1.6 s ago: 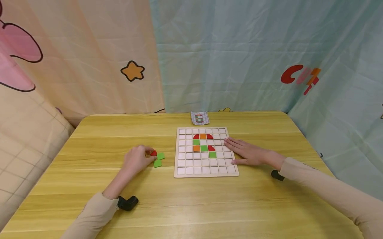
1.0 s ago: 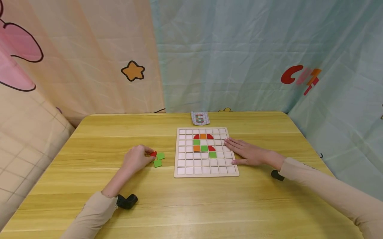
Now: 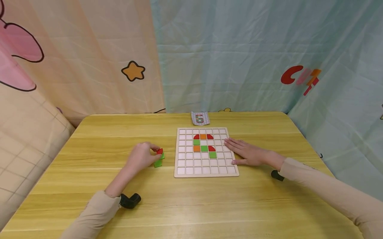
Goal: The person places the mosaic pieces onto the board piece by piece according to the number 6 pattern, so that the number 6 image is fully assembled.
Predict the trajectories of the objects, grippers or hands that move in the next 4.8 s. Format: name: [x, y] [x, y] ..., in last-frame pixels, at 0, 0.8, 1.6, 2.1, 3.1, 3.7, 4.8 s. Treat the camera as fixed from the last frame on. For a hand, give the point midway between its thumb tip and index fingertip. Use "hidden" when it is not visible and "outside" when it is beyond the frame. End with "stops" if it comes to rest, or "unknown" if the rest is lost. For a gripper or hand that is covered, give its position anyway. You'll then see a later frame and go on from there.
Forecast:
red quarter-circle mosaic piece: [160, 151] [185, 152] [208, 157] [213, 160] stops
left hand: [158, 154] [185, 155] [207, 159] [212, 162] [214, 162] [200, 157] [167, 154]

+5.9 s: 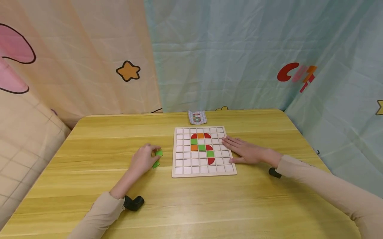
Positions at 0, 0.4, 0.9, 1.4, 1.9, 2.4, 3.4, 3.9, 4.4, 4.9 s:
green square mosaic piece: [159, 153] [159, 153] [160, 152] [166, 150] [179, 150] [193, 153] [203, 160] stops
left hand: [158, 153] [156, 154] [157, 153] [164, 152] [178, 152] [192, 155] [201, 161] stops

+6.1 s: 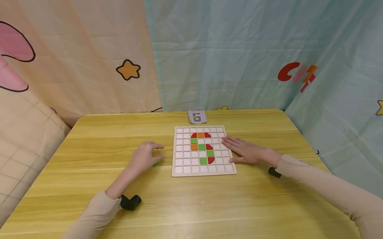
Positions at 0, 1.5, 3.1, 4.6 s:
red quarter-circle mosaic piece: hidden [140, 155] [143, 156] [181, 155]
left hand: [162, 154] [140, 155] [142, 157] [181, 158]

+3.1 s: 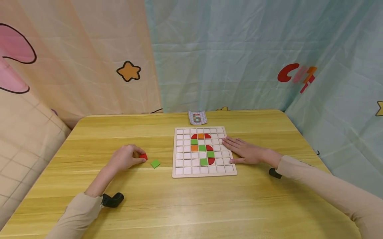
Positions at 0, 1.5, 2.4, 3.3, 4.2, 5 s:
red quarter-circle mosaic piece: [143, 157] [181, 156] [196, 161] stops
left hand: [142, 158] [181, 159] [196, 163] [195, 163] [187, 160] [162, 158]

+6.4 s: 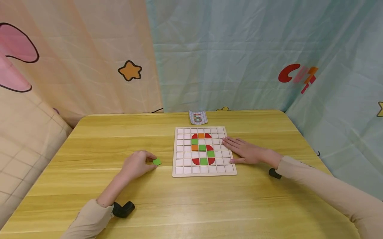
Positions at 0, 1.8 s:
green square mosaic piece: [157, 161] [195, 154]
left hand: [154, 163] [192, 154]

